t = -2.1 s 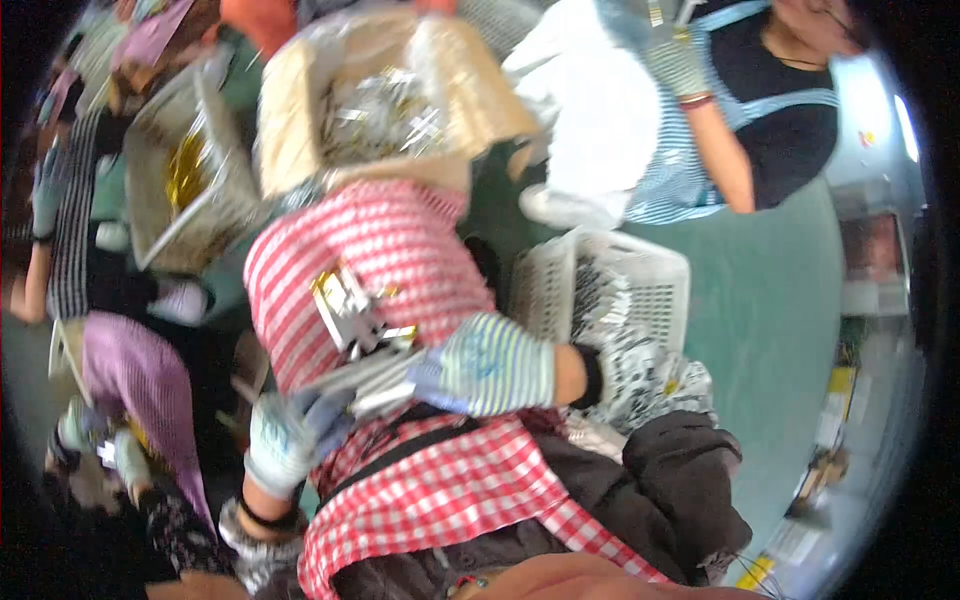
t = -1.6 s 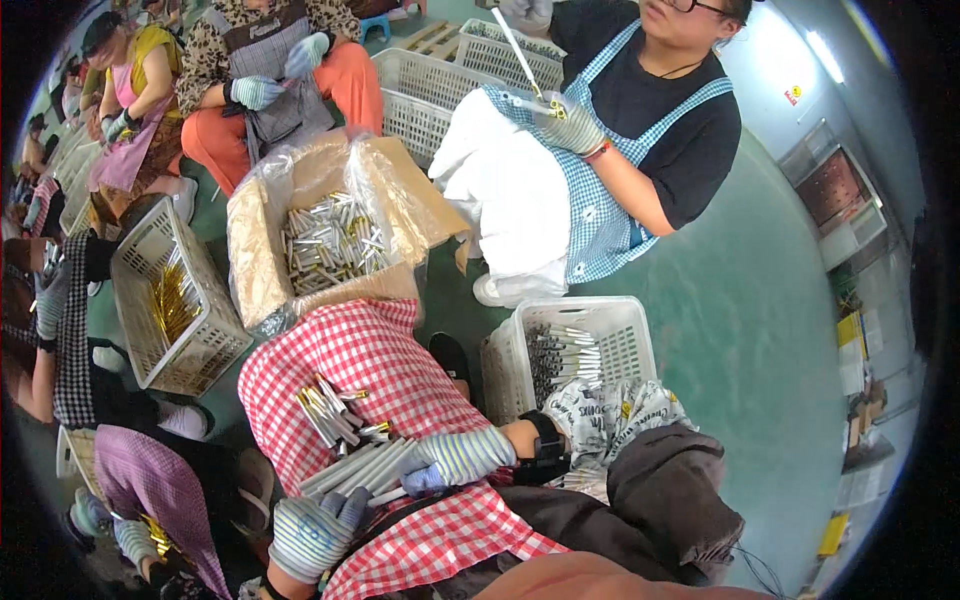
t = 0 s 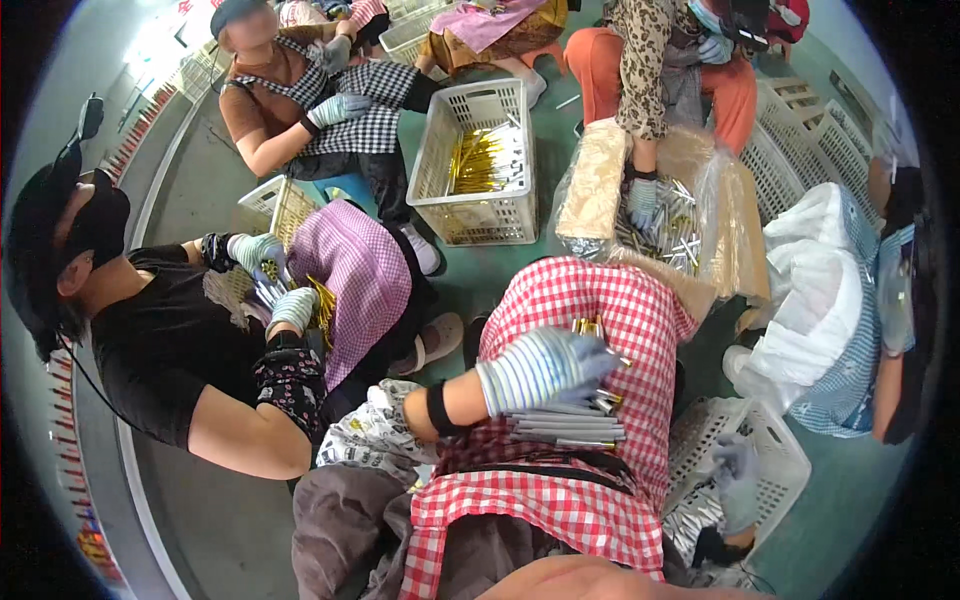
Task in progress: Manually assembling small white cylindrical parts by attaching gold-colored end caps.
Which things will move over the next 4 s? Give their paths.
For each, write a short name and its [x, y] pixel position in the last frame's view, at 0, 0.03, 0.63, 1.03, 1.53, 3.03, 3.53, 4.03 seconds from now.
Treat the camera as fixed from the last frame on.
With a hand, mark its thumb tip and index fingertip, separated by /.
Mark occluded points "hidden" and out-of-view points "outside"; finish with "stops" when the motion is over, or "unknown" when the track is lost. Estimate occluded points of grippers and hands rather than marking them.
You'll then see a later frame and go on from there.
white cylindrical tube: hidden hidden hidden hidden [594, 417] [586, 389] [590, 396] [611, 397]
silver cap with gold end: hidden hidden hidden hidden [556, 356] [533, 368] [533, 369] [562, 382]
left hand: [589, 390]/[615, 354] [582, 381]/[609, 346] [568, 367]/[577, 343] [560, 369]/[571, 349] [522, 358]/[529, 345] [523, 364]/[520, 344] [512, 347]/[502, 332] [540, 385]/[540, 362]
right hand: [716, 469]/[719, 457] [722, 477]/[725, 468] [695, 519]/[695, 521] [693, 517]/[694, 520] [615, 439]/[616, 418] [610, 416]/[606, 387] [607, 423]/[604, 390] [625, 413]/[621, 396]

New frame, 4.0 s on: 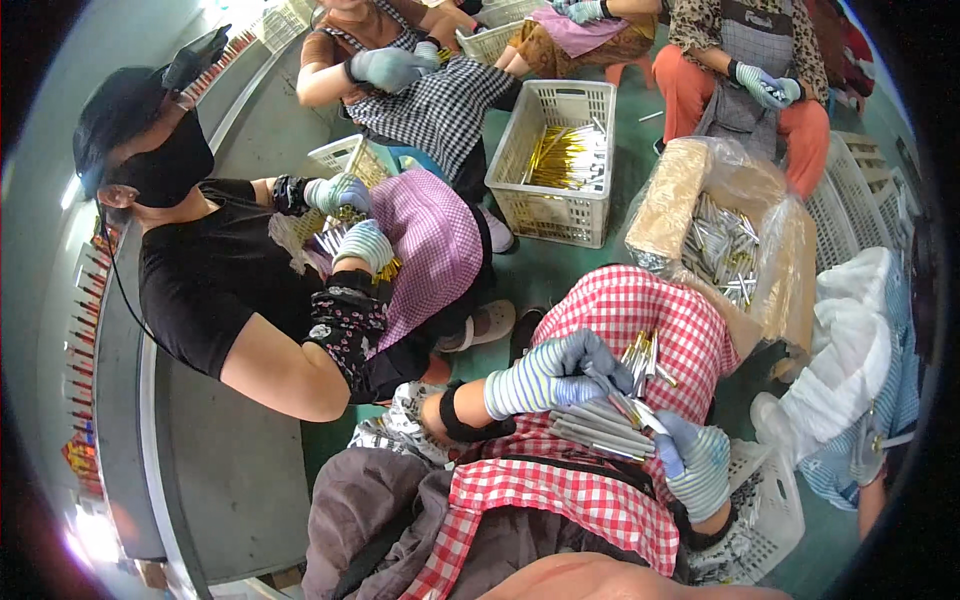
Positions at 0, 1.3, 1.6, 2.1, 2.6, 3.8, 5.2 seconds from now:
white cylindrical tube: [651, 418] [662, 402] [653, 401] [648, 408] [628, 439] [631, 473] hidden
silver cap with gold end: [615, 393] [594, 343] [610, 367] [595, 361] [585, 409] [609, 452] hidden
left hand: [596, 392]/[599, 370] [572, 324]/[569, 307] [592, 337]/[584, 317] [581, 342]/[578, 325] [573, 424]/[588, 398] [587, 452]/[616, 434] [619, 390]/[623, 366]
right hand: [660, 437]/[660, 419] [673, 429]/[681, 399] [670, 433]/[675, 400] [662, 439]/[675, 416] [646, 460]/[657, 447] [645, 486]/[645, 475] [698, 464]/[702, 449]

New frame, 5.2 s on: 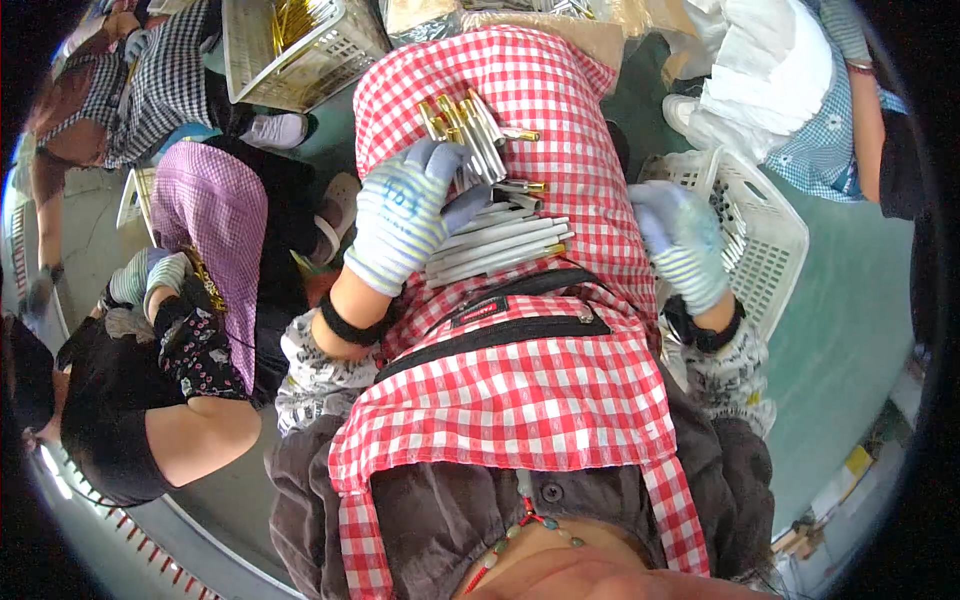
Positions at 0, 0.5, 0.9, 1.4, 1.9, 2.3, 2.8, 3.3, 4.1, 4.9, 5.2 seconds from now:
white cylindrical tube: hidden hidden [565, 230] [624, 209] [565, 227] [535, 258] [518, 263] [515, 193] [538, 220] hidden hidden
silver cap with gold end: hidden hidden [472, 178] [517, 229] [485, 233] [462, 264] [457, 261] [438, 187] [477, 211] hidden hidden
left hand: [483, 186]/[465, 158] [487, 179]/[469, 158] [487, 183]/[475, 140] [492, 251]/[512, 203] [484, 248]/[485, 226] [462, 251]/[473, 202] [455, 224]/[465, 190] [418, 166]/[423, 147] [448, 214]/[455, 191] [450, 237]/[461, 207] [435, 215]/[439, 192]
right hand: [646, 217]/[639, 197] [522, 255]/[512, 230] [561, 250]/[555, 228] [601, 219]/[579, 209] [625, 226]/[610, 203] [578, 271]/[575, 246] [549, 274]/[557, 259] [557, 214]/[559, 190] [566, 219]/[570, 239] [699, 326]/[699, 325] [684, 328]/[686, 323]

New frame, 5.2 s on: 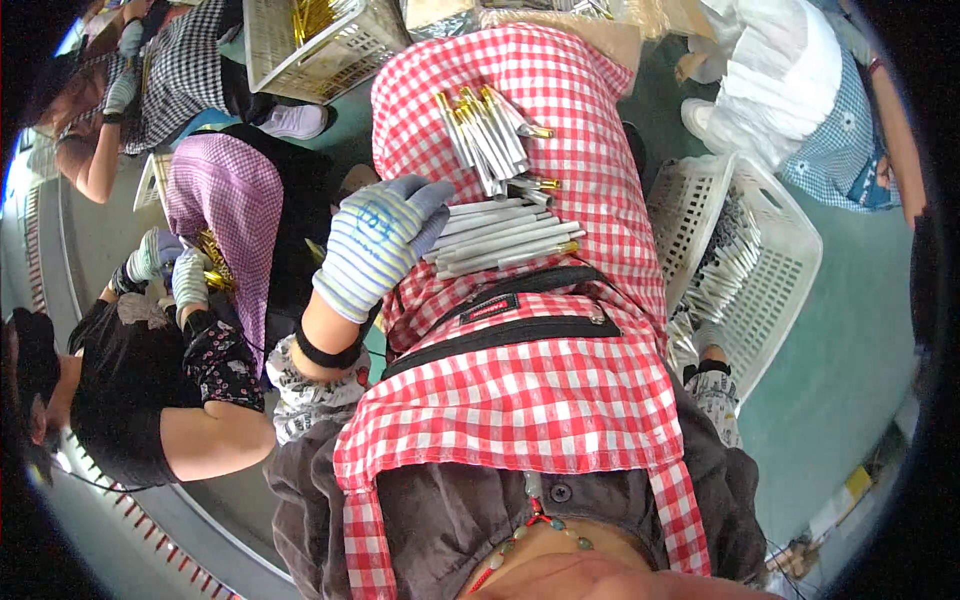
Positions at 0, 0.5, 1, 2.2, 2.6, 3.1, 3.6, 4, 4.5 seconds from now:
white cylindrical tube: hidden hidden hidden [604, 156] [638, 166] [637, 195] [592, 202] [543, 262] [538, 264]
silver cap with gold end: hidden hidden hidden [425, 178] [481, 202] [501, 216] [470, 224] hidden hidden
left hand: [441, 215]/[445, 191] [460, 161]/[460, 133] [473, 161]/[469, 132] [429, 204]/[428, 154] [461, 230]/[485, 165] [471, 250]/[487, 195] [467, 249]/[473, 206] [488, 276]/[481, 253] [486, 265]/[477, 255]
right hand: [697, 328]/[699, 324] [583, 227]/[571, 209] [497, 226]/[485, 206] [581, 141]/[584, 116] [586, 188]/[595, 158] [605, 214]/[606, 186] [644, 220]/[630, 191] [584, 274]/[599, 253] [559, 270]/[560, 266]

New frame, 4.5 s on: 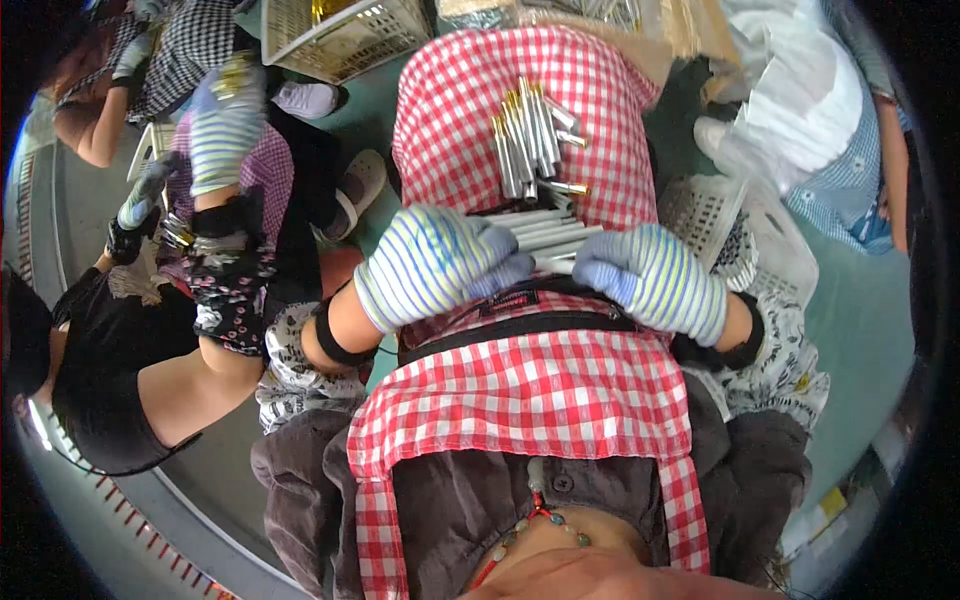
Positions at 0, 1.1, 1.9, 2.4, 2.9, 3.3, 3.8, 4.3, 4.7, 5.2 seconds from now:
white cylindrical tube: hidden hidden hidden [562, 256] [598, 226] [594, 241] [579, 255] [595, 278] [727, 278] hidden
silver cap with gold end: hidden hidden hidden hidden [501, 192] [503, 216] [517, 237] [553, 265] hidden hidden
left hand: [507, 263]/[499, 252] [471, 234]/[485, 206] [526, 183]/[552, 168] [533, 184]/[556, 170] [472, 192]/[481, 165] [486, 230]/[494, 188] [482, 246]/[497, 211] [516, 277]/[537, 245] [497, 236]/[531, 203] [477, 231]/[492, 199]
right hand: [578, 271]/[575, 270] [693, 342]/[693, 340] [567, 244]/[559, 234] [611, 259]/[599, 233] [642, 254]/[644, 229] [631, 263]/[638, 237] [608, 263]/[609, 272] [620, 291]/[620, 288] [725, 292]/[723, 278] [701, 336]/[701, 329]

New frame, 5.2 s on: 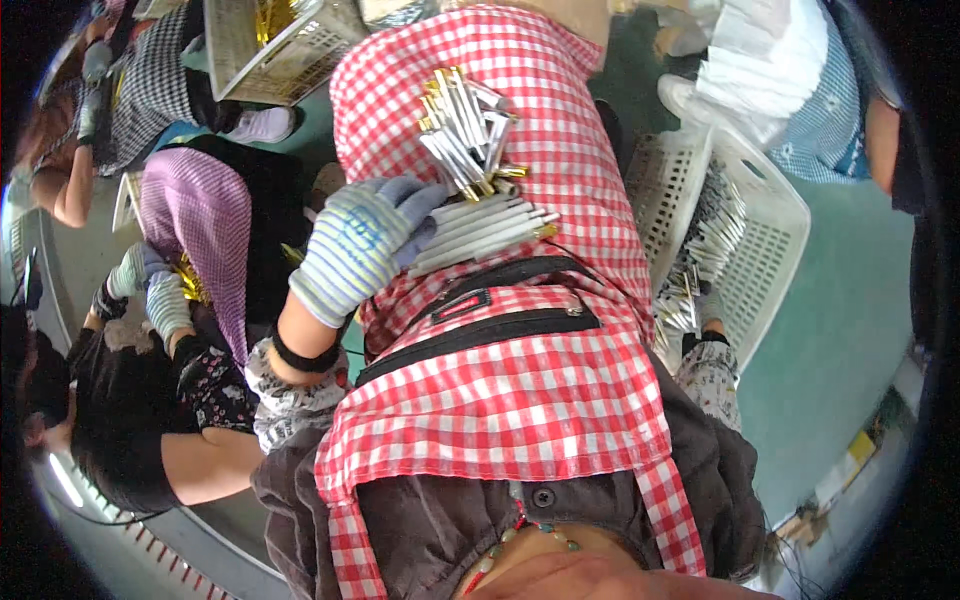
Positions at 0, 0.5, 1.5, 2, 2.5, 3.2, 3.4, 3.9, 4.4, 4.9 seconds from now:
white cylindrical tube: hidden hidden hidden [576, 205] [495, 172] [542, 218] [538, 216] [531, 251] [535, 244] hidden
silver cap with gold end: hidden hidden [430, 195] [395, 187] [378, 199] [435, 228] [447, 224] [476, 262] [484, 245] hidden
left hand: [428, 226]/[438, 190] [431, 179]/[457, 158] [415, 215]/[409, 185] [376, 215]/[383, 177] [388, 238]/[381, 182] [418, 253]/[416, 215] [433, 255]/[432, 213] [452, 280]/[442, 248] [476, 271]/[463, 231] [434, 199]/[461, 164]
right hand: [697, 290]/[697, 283] [680, 281]/[680, 270] [491, 254]/[493, 242] [577, 224]/[565, 199] [592, 165]/[556, 168] [604, 227]/[577, 208] [594, 239]/[582, 211] [563, 260]/[569, 246] [568, 249]/[570, 239] [731, 281]/[729, 269]

